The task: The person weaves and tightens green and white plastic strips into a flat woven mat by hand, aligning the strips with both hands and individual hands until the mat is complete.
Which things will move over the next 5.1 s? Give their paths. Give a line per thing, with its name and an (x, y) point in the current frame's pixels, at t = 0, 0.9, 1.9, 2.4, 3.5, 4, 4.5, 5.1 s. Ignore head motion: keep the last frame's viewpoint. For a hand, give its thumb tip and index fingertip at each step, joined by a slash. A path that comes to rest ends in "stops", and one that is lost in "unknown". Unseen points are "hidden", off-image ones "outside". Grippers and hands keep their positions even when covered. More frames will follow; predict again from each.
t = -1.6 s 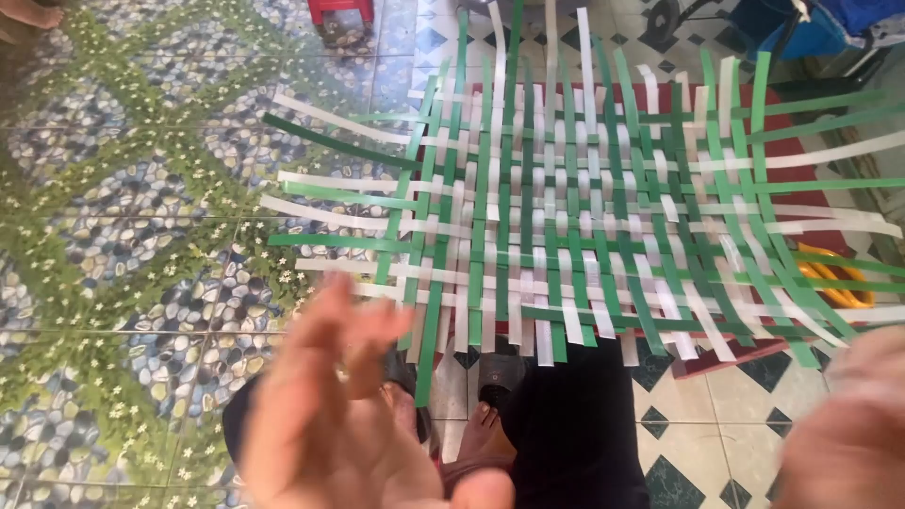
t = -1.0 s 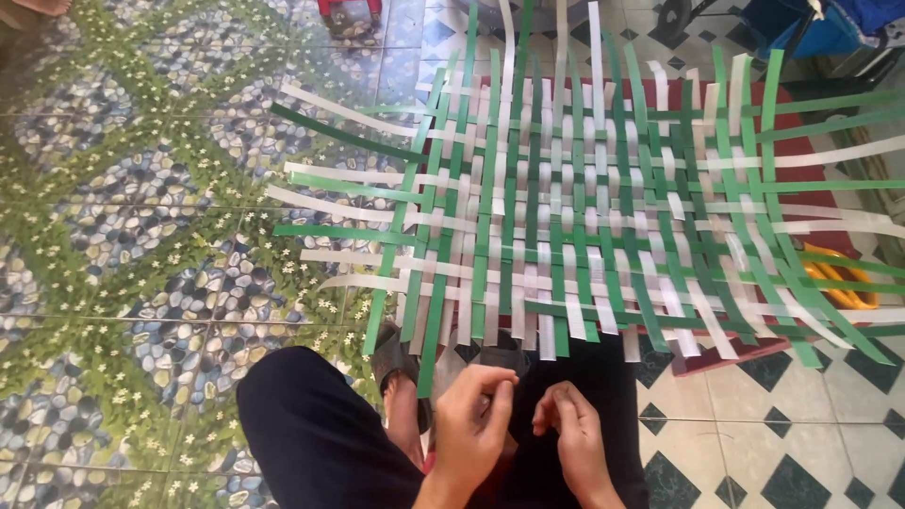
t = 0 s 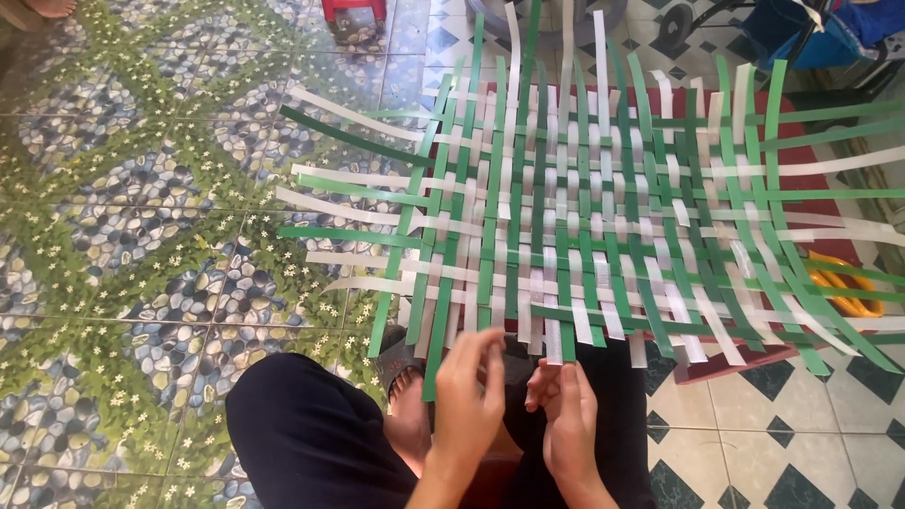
left hand: (499, 348)/(507, 335) (508, 328)/(512, 308) (506, 323)/(513, 309) (518, 323)/(516, 309) (567, 319)/(566, 310) stops
right hand: (564, 362)/(540, 365) (599, 329)/(596, 312) (594, 328)/(596, 317) (594, 325)/(604, 319) (713, 340)/(696, 309) stops

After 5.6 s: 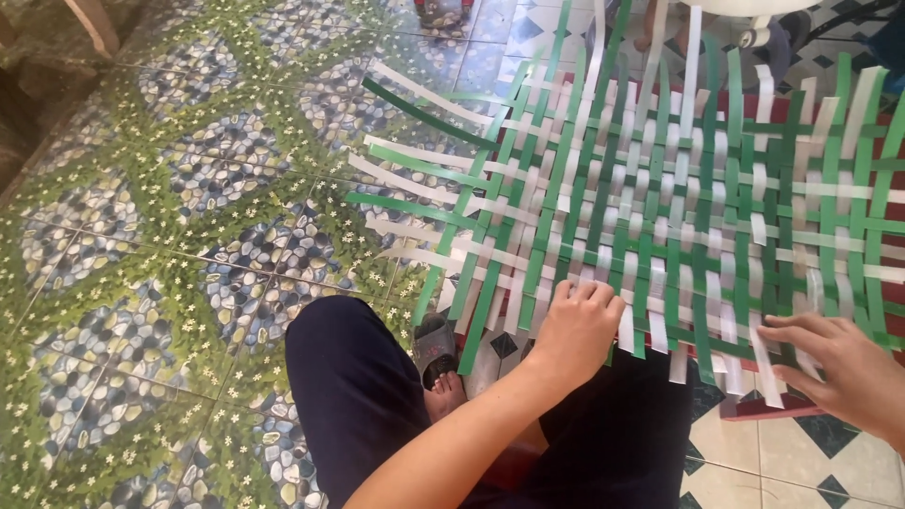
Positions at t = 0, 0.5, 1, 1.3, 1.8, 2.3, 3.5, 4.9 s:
left hand: (594, 328)/(612, 309) (601, 330)/(619, 305) (543, 324)/(559, 272) (369, 278)/(362, 279) (377, 285)/(389, 298) (371, 285)/(383, 298) (391, 291)/(388, 301) (381, 288)/(376, 301)
right hand: (775, 371)/(758, 334) (772, 373)/(755, 334) (872, 380)/(851, 344) (600, 461)/(592, 434) (487, 425)/(489, 435) (482, 434)/(494, 442) (481, 437)/(497, 446) (819, 205)/(891, 202)

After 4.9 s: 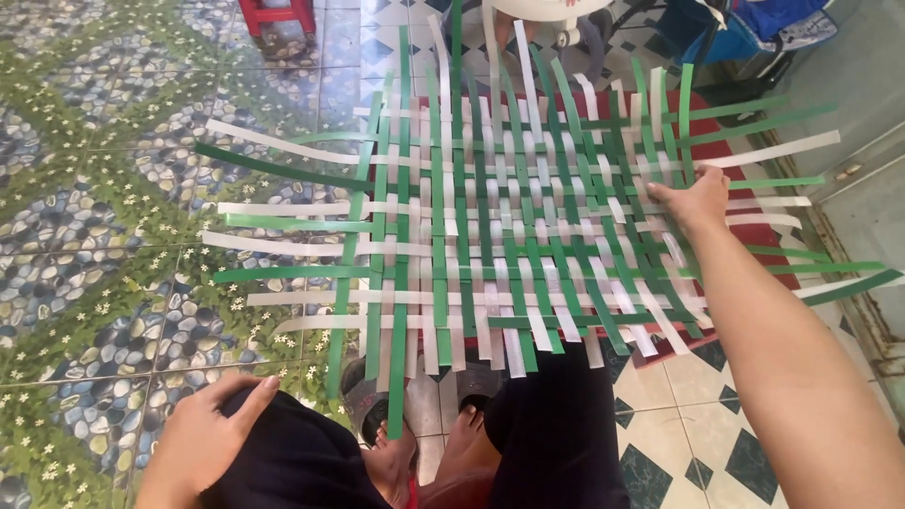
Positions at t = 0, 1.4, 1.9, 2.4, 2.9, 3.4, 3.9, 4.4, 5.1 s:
left hand: (273, 381)/(273, 393) (291, 366)/(292, 380) (271, 392)/(261, 377) (427, 456)/(433, 461) (486, 464)/(485, 430) (486, 462)/(481, 439) (487, 467)/(479, 452) (488, 470)/(474, 462) (531, 489)/(536, 499)
right hand: (649, 182)/(696, 168) (693, 171)/(710, 152) (477, 448)/(472, 445) (471, 442)/(474, 455) (496, 457)/(499, 465) (491, 456)/(491, 462) (489, 455)/(494, 464) (490, 454)/(494, 462) (663, 260)/(642, 272)

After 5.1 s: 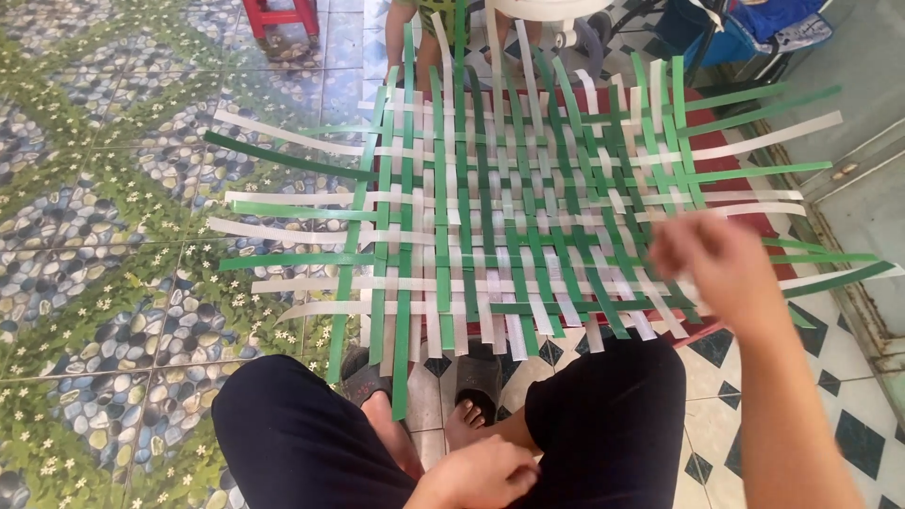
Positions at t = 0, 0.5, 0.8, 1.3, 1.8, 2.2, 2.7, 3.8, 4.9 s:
left hand: (532, 470)/(537, 481) (582, 213)/(589, 194) (588, 192)/(593, 173) (606, 207)/(610, 200) (614, 206)/(606, 198) (612, 208)/(601, 202) (621, 212)/(598, 205) (616, 226)/(597, 202) (615, 224)/(599, 197)
right hand: (662, 240)/(642, 254) (619, 213)/(631, 216) (624, 210)/(627, 218) (622, 209)/(627, 220) (621, 210)/(630, 220) (621, 207)/(630, 219) (627, 210)/(627, 217) (626, 221)/(627, 231) (619, 207)/(625, 209)

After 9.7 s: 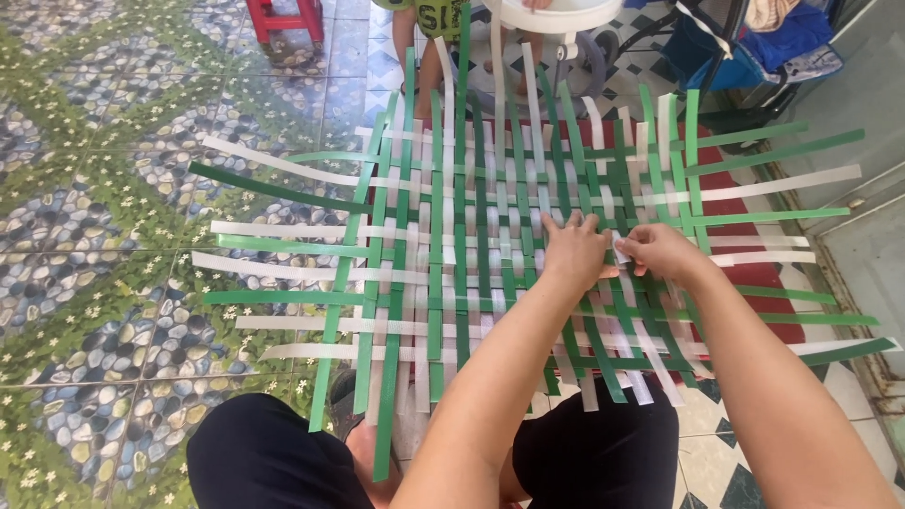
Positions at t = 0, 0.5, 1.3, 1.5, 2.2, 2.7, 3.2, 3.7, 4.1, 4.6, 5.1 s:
white plastic strip: (619, 247) (618, 247) (619, 248) (620, 250) (618, 248) (618, 247) (621, 251) (624, 260) stops
right hand: (619, 245)/(623, 257) (618, 241)/(623, 252) (619, 243)/(623, 257) (620, 245)/(624, 258) (615, 242)/(619, 255) (616, 244)/(620, 258) (618, 255)/(628, 270) (627, 273)/(635, 297) (633, 291)/(637, 313) (626, 277)/(626, 295) (623, 260)/(626, 279)

